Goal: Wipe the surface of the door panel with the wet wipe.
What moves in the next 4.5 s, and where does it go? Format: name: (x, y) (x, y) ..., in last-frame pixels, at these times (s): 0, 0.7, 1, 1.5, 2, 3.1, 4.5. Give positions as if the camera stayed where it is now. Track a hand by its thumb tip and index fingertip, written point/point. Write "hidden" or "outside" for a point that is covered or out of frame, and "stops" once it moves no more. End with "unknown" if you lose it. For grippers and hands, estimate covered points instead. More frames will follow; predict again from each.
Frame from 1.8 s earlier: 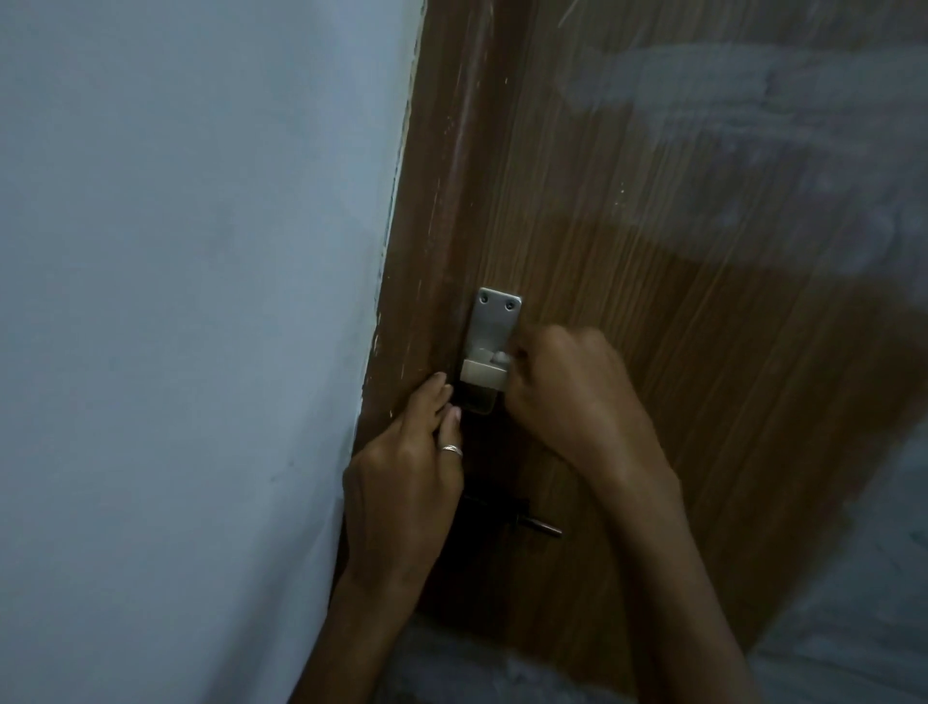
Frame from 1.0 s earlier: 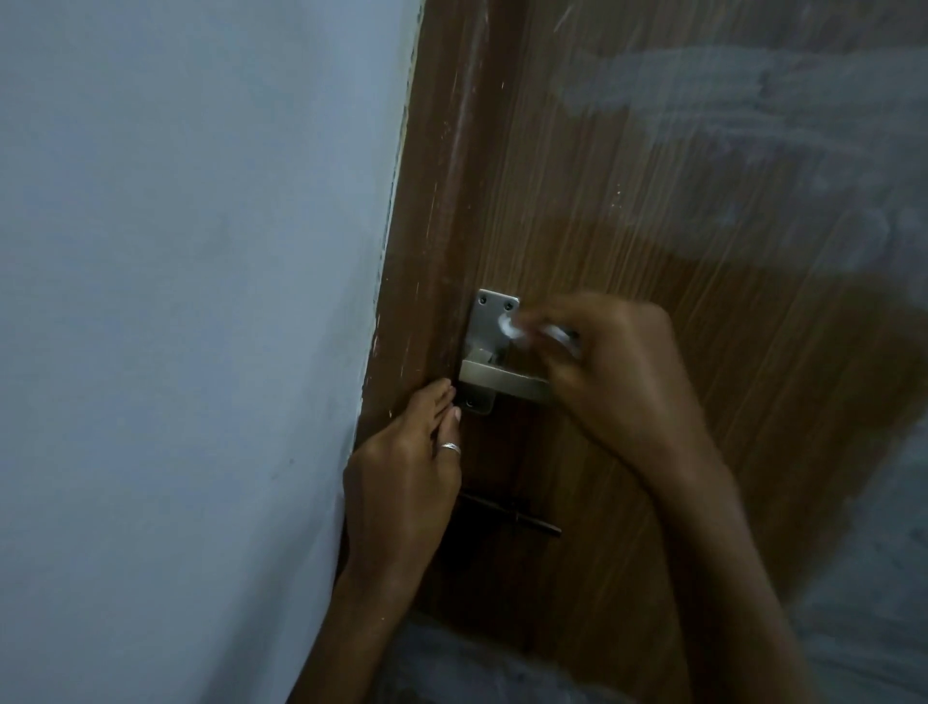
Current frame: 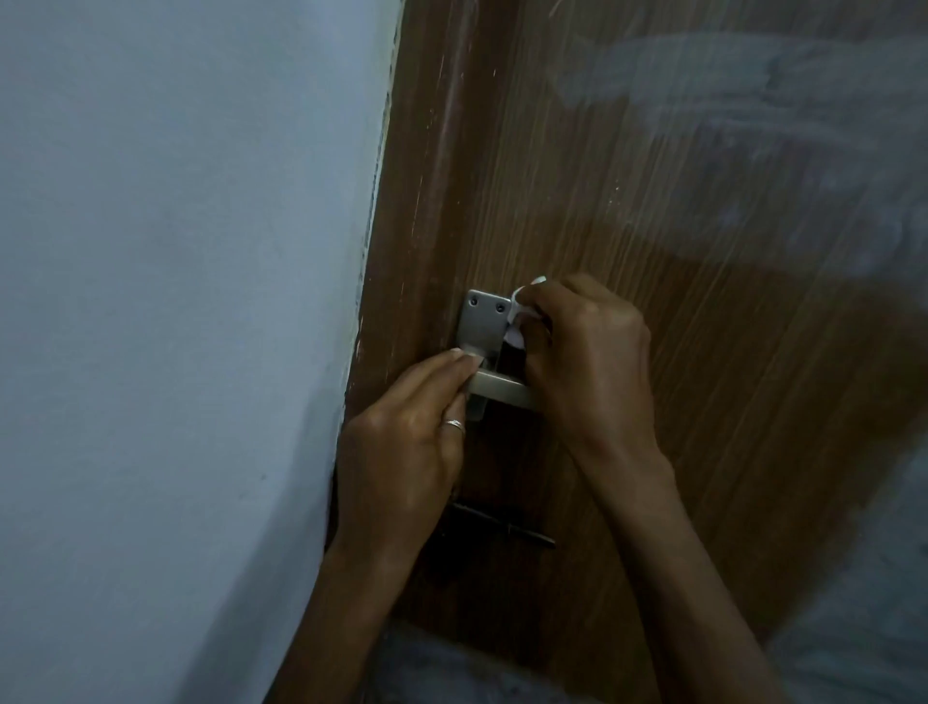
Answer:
white wet wipe: (519, 312) (501, 312) (464, 301) (454, 311) (458, 292) (464, 326) (451, 340)
left hand: (460, 396)/(466, 352) (457, 394)/(466, 352) (452, 395)/(465, 355) (440, 402)/(427, 370) (451, 405)/(437, 364) (478, 420)/(442, 360) (489, 394)/(440, 335)
right hand: (531, 326)/(524, 314) (507, 305)/(499, 285) (476, 304)/(459, 277) (478, 319)/(455, 305) (475, 333)/(449, 315) (446, 374)/(453, 368) (536, 345)/(529, 309)

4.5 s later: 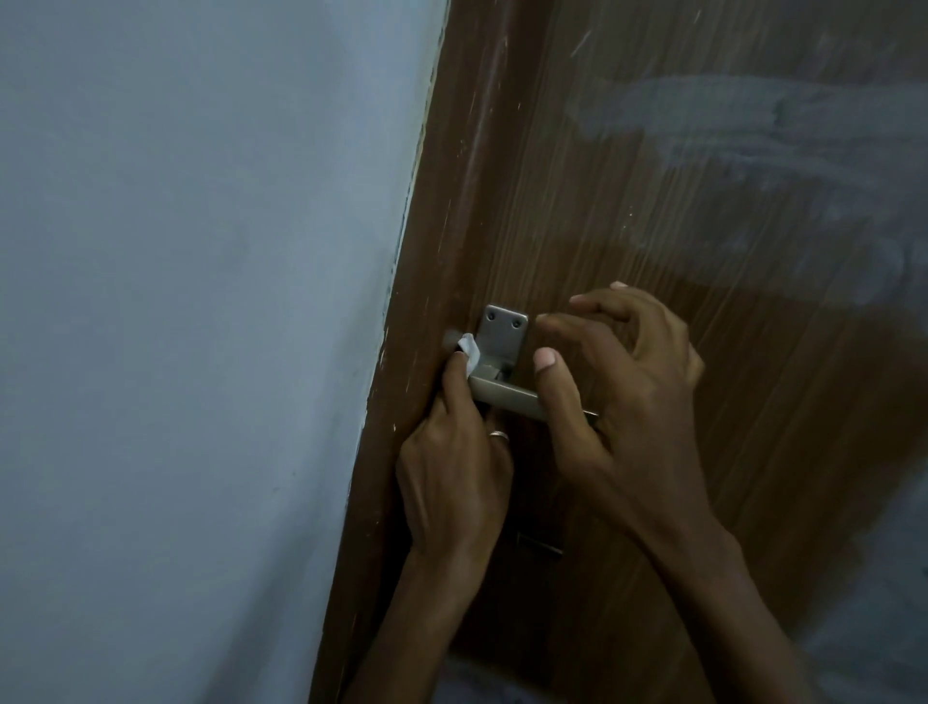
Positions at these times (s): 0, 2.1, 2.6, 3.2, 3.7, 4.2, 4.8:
white wet wipe: (468, 353) (510, 423) (517, 406) (526, 384) (622, 372) (522, 266) (866, 342)
left hand: (503, 405)/(458, 347) (483, 455)/(486, 412) (476, 466)/(484, 432) (464, 457)/(467, 396) (479, 444)/(478, 394) (515, 371)/(515, 352) (675, 413)/(657, 393)
right hand: (553, 359)/(545, 326) (488, 468)/(498, 417) unknown

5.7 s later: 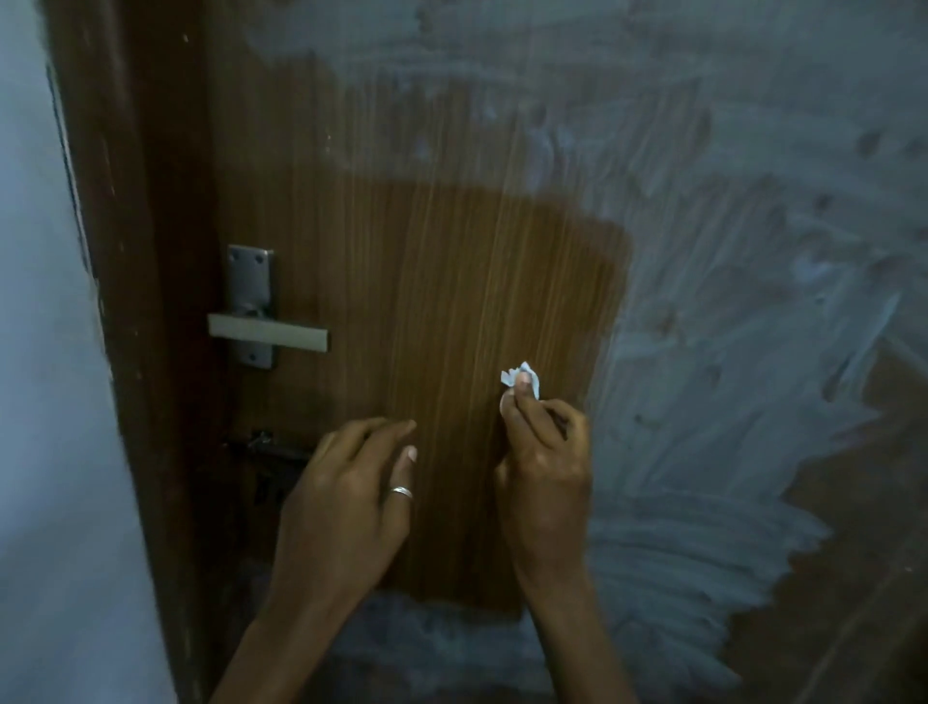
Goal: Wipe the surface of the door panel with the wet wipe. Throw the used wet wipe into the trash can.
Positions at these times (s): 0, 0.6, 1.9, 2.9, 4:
white wet wipe: (519, 383) (365, 578) hidden hidden hidden
left hand: (407, 456)/(412, 425) (307, 603)/(327, 534) unknown
right hand: (532, 446)/(515, 393) (375, 614)/(366, 574) unknown

